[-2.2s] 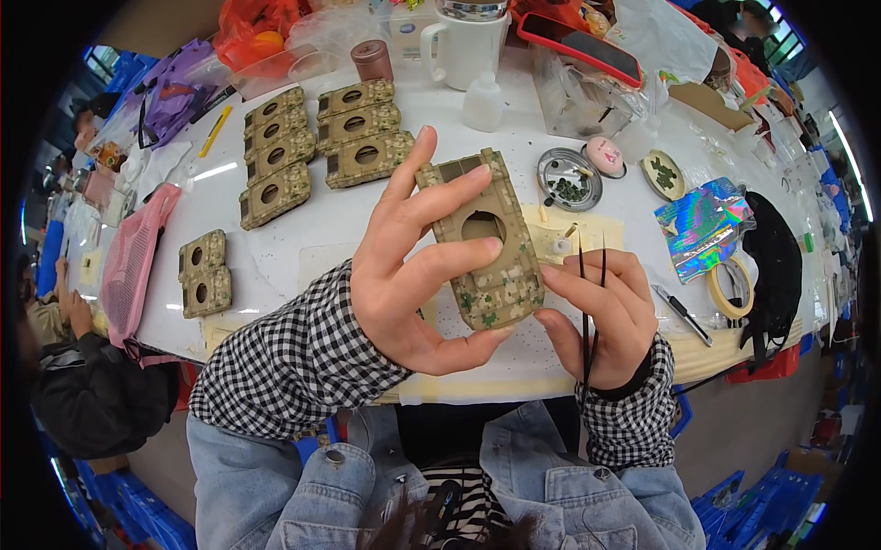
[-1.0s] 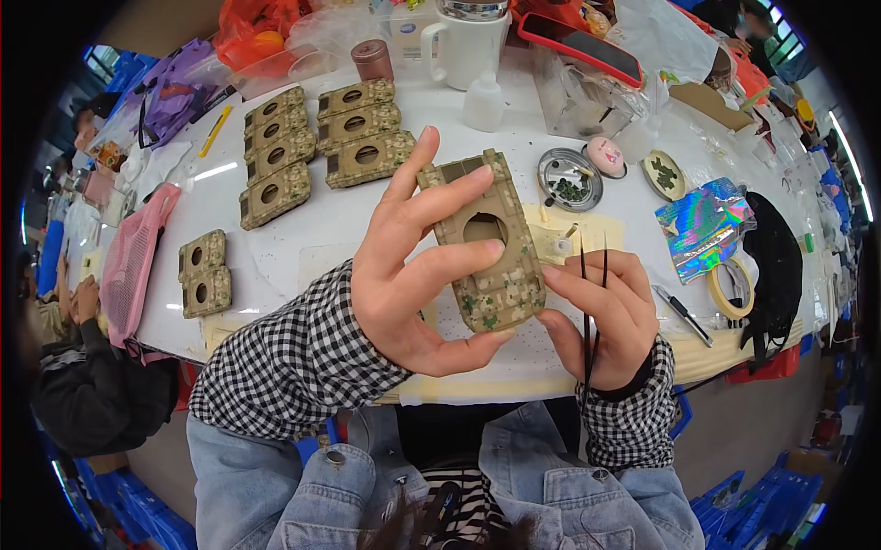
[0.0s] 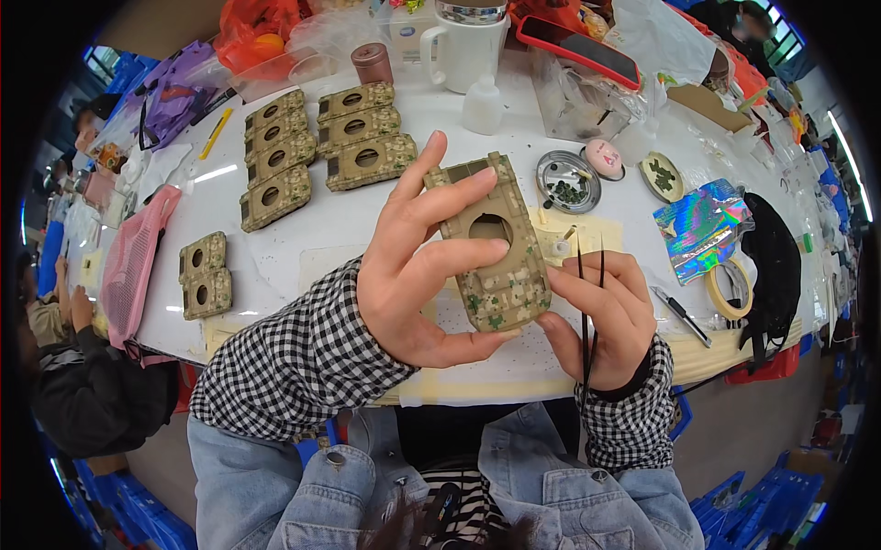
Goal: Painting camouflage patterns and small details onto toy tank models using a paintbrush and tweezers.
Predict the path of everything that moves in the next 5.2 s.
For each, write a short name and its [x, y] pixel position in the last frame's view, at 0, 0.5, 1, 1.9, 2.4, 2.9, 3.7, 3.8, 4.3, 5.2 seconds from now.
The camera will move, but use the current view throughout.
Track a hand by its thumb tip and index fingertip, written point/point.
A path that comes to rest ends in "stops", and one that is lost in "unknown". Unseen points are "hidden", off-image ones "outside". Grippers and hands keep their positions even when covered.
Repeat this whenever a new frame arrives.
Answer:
camouflage toy tank hull: [490, 243] [477, 226] [515, 204] [477, 211] [481, 216] [491, 229] [490, 228] [491, 225] [476, 213] [478, 214]
black tweezers: [591, 319] [578, 307] [606, 284] [626, 273] [649, 284] [606, 287] [612, 288] [644, 292] [612, 285] [574, 326]
thin applicator with yellow handle: [569, 232] [569, 232] [569, 232] [569, 232] [593, 232] [553, 252] [563, 247] [603, 245] [570, 253] [570, 253]
left hand: [502, 318]/[502, 242] [507, 292]/[483, 220] [507, 321]/[428, 138] [421, 183]/[482, 182] [435, 189]/[479, 176] [453, 200]/[480, 172] [450, 199]/[480, 173] [448, 199]/[481, 173] [434, 187]/[468, 165] [429, 187]/[473, 169]
right hand: [538, 312]/[550, 267] [485, 331]/[551, 266] [528, 280]/[582, 245] [596, 237]/[604, 223] [602, 240]/[613, 224] [543, 257]/[553, 240] [563, 249]/[565, 238] [595, 244]/[595, 235] [582, 254]/[597, 227] [531, 333]/[529, 324]

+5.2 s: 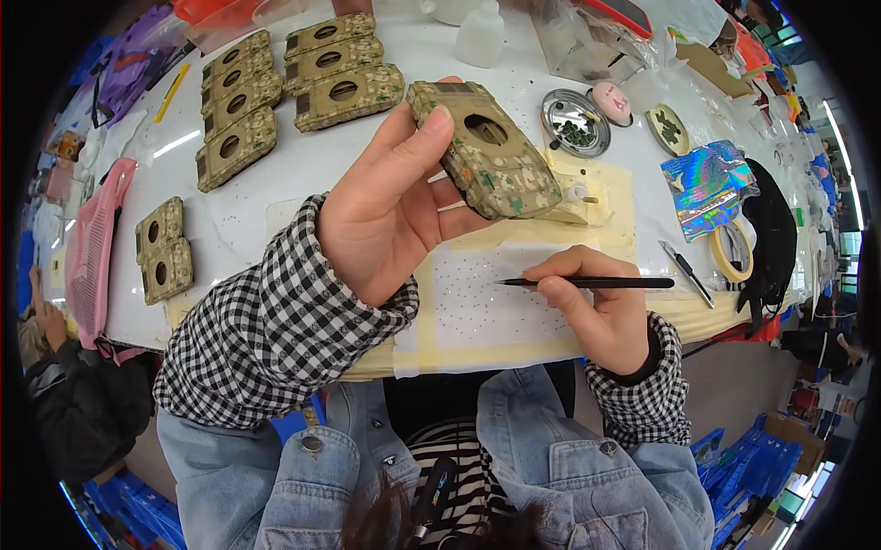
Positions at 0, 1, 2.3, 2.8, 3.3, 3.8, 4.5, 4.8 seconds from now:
black tweezers: [589, 282] [578, 277] [580, 273] [579, 272] [606, 271] [680, 243] [646, 216] [645, 214]
right hand: [542, 290]/[538, 279] [533, 286]/[527, 278] [541, 280]/[529, 276] [541, 278]/[528, 275] [573, 269]/[558, 263] [624, 228]/[607, 204] [587, 201]/[570, 183] [586, 203]/[569, 181]

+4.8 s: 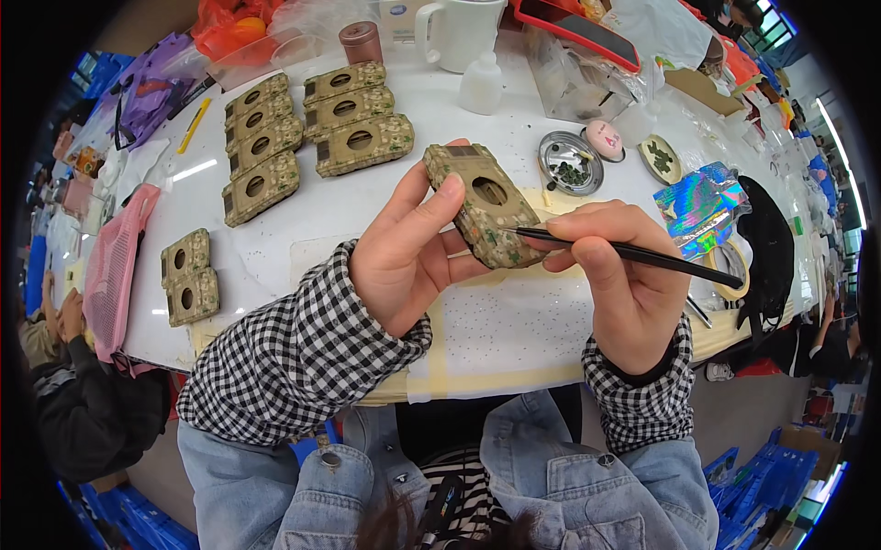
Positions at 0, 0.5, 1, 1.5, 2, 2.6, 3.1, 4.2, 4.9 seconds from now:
right hand: [570, 243]/[557, 225] [573, 245]/[558, 228] [571, 244]/[557, 226] [569, 246]/[558, 228] [570, 248]/[557, 229] [561, 261]/[557, 233] [565, 256]/[558, 230] stops

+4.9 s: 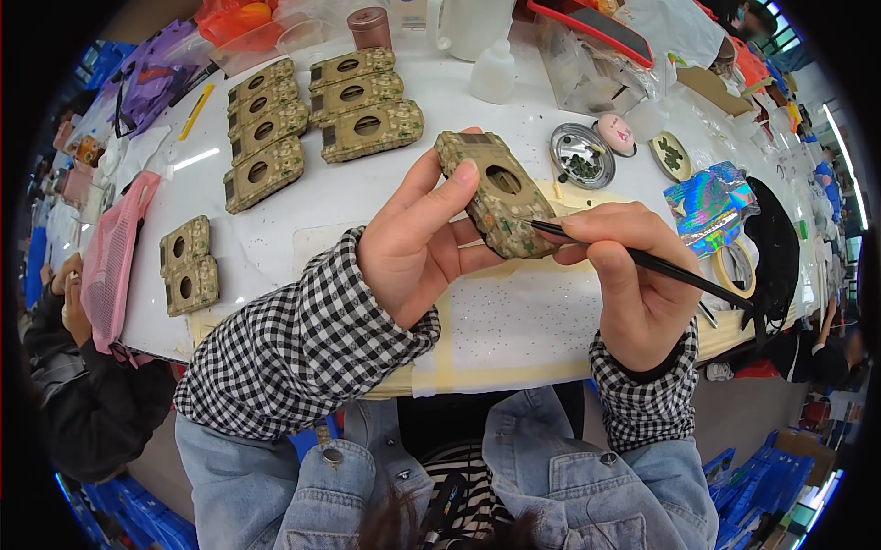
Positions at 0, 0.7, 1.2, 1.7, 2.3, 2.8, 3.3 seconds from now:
camouflage toy tank hull: [500, 194] [495, 191] [491, 188] [512, 208] [514, 210] [515, 211] [501, 202]
black tweezers: [636, 257] [683, 264] [640, 267] [654, 264] [641, 257] [666, 259] [634, 254]
thin applicator with yellow handle: hidden [593, 231] [597, 227] [586, 220] [572, 217] [597, 210] hidden
left hand: [460, 158]/[493, 145] [441, 155]/[496, 156] [439, 154]/[496, 157] [459, 170]/[518, 176] unknown
right hand: [582, 248]/[574, 225] [644, 229]/[651, 220] [611, 234]/[622, 219] [592, 233]/[601, 210] [579, 226]/[583, 207] [620, 220]/[614, 207] [607, 221]/[620, 200]

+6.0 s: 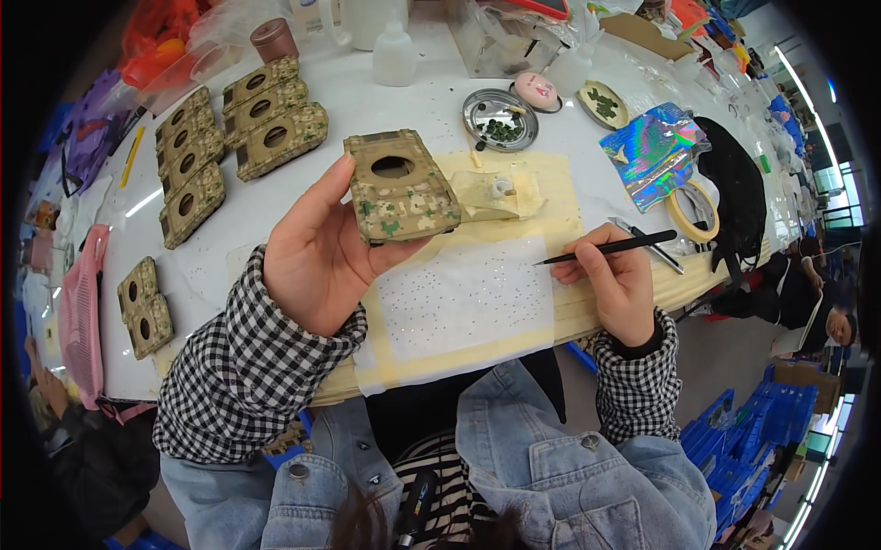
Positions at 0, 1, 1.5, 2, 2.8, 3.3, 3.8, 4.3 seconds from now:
camouflage toy tank hull: [399, 184] hidden hidden hidden [408, 184] [415, 189] stops
black tweezers: [607, 249] [608, 248] [608, 248] [622, 236] [657, 203] [570, 161] [568, 170] [560, 181]

